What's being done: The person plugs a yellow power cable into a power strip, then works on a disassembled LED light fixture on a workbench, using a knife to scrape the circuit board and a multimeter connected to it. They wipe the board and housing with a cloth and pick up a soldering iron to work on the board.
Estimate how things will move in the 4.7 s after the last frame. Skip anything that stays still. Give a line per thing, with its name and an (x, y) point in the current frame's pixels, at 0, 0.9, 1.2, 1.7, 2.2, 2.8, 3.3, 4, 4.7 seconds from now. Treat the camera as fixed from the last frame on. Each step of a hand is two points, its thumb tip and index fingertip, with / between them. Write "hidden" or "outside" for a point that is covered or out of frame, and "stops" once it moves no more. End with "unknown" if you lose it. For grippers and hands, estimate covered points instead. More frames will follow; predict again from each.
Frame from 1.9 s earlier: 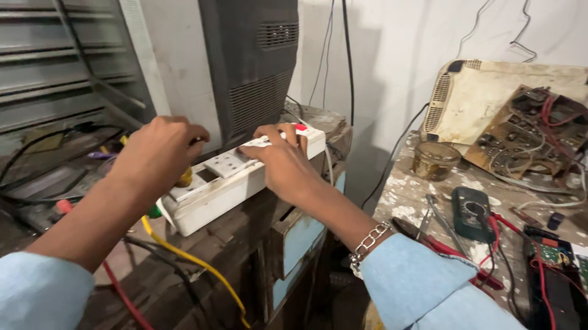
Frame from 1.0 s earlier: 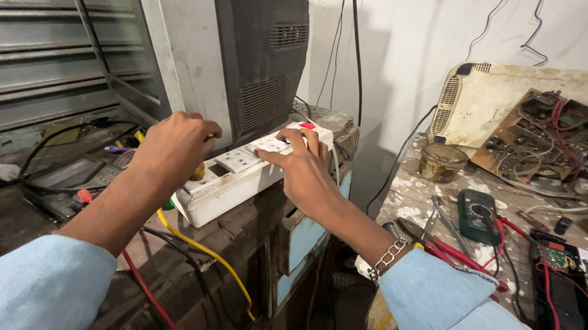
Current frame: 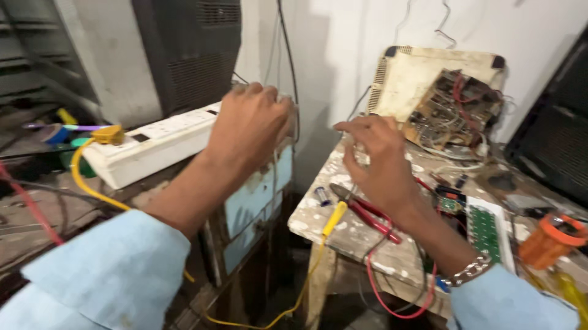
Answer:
left hand: (286, 120)/(279, 113) (330, 230)/(318, 224) (331, 231)/(319, 226) (329, 212)/(339, 216) (324, 216)/(337, 219) (324, 223)/(332, 221) (322, 226)/(327, 225) stops
right hand: (349, 148)/(338, 129) (383, 227)/(382, 222) (378, 232)/(376, 228) (374, 233)/(371, 227) (375, 232)/(371, 228) (401, 216)/(401, 180) (415, 192)/(379, 162) (421, 190)/(386, 156) (409, 192)/(401, 158)

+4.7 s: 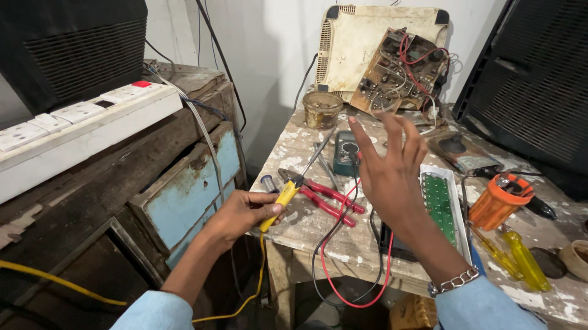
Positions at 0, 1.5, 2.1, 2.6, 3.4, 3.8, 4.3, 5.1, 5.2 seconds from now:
left hand: (281, 209)/(285, 203) (287, 212)/(279, 204) (288, 213)/(278, 206) (295, 215)/(279, 209) (293, 213)/(279, 192) (327, 206)/(318, 185) (404, 206)/(401, 188) (397, 194)/(397, 192) (396, 196)/(396, 194)
right hand: (365, 158)/(352, 123) (353, 178)/(366, 187) (349, 189)/(359, 193) (345, 190)/(355, 194) (336, 202)/(340, 200) (394, 201)/(396, 192) (426, 211)/(433, 194) (426, 198)/(427, 197) (429, 198)/(427, 198)

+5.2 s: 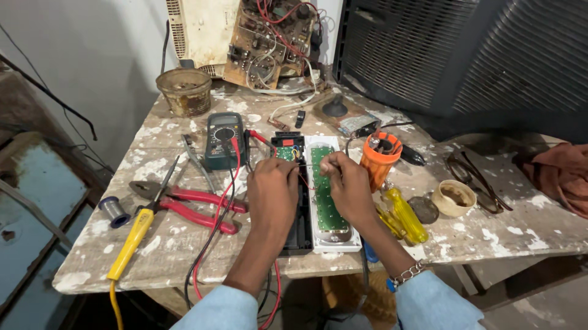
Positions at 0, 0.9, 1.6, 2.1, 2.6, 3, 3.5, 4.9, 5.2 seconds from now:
blue-handled knife: (370, 248) (370, 248) (370, 248) (370, 248) (370, 248) (370, 248) (375, 224) (419, 206) (380, 223)
left hand: (294, 170)/(294, 168) (291, 172)/(291, 169) (333, 208)/(329, 184) (278, 210)/(274, 189) (264, 229)/(261, 213) (285, 232)/(282, 213) (341, 247)/(334, 226) (314, 189)/(313, 180) (298, 183)/(306, 188)
right hand: (326, 164)/(325, 164) (324, 171)/(322, 162) (364, 194)/(366, 183) (321, 193)/(318, 184) (303, 200)/(301, 191) (372, 210)/(371, 195) (370, 233)/(371, 208) (443, 178)/(427, 182) (389, 204)/(387, 205)

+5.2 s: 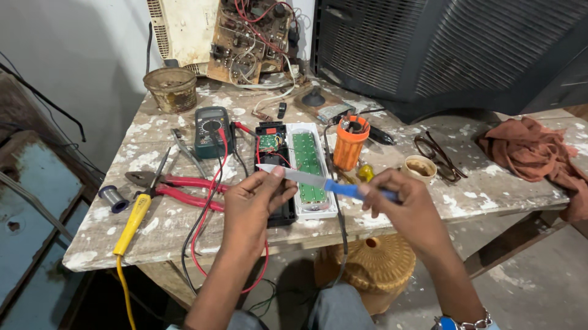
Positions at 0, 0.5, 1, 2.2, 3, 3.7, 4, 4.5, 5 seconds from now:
blue-handled knife: (329, 185) (330, 206) (338, 187) (302, 140) (294, 149) stops
left hand: (277, 172)/(286, 177) (288, 196)/(285, 191) (279, 164)/(280, 170) (282, 136)/(286, 135) (274, 140)/(285, 136) (274, 142)/(284, 138) (273, 139)/(278, 136) stops
right hand: (365, 187)/(363, 189) (337, 215)/(335, 203) (345, 201)/(347, 184) (314, 157)/(309, 134) (308, 169)/(299, 146) stops

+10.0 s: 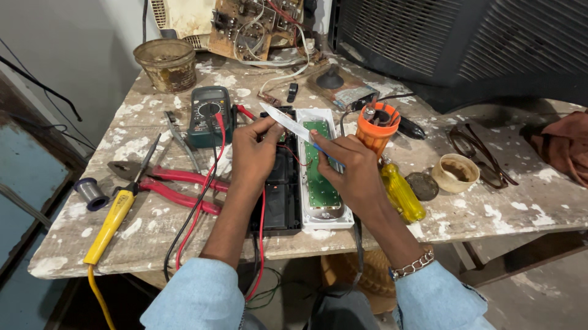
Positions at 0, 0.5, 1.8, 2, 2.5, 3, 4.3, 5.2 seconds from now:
left hand: (283, 123)/(287, 116) (288, 117)/(291, 112) (279, 120)/(288, 114) (280, 121)/(289, 118) (279, 121)/(288, 117) (281, 119)/(291, 117) stops

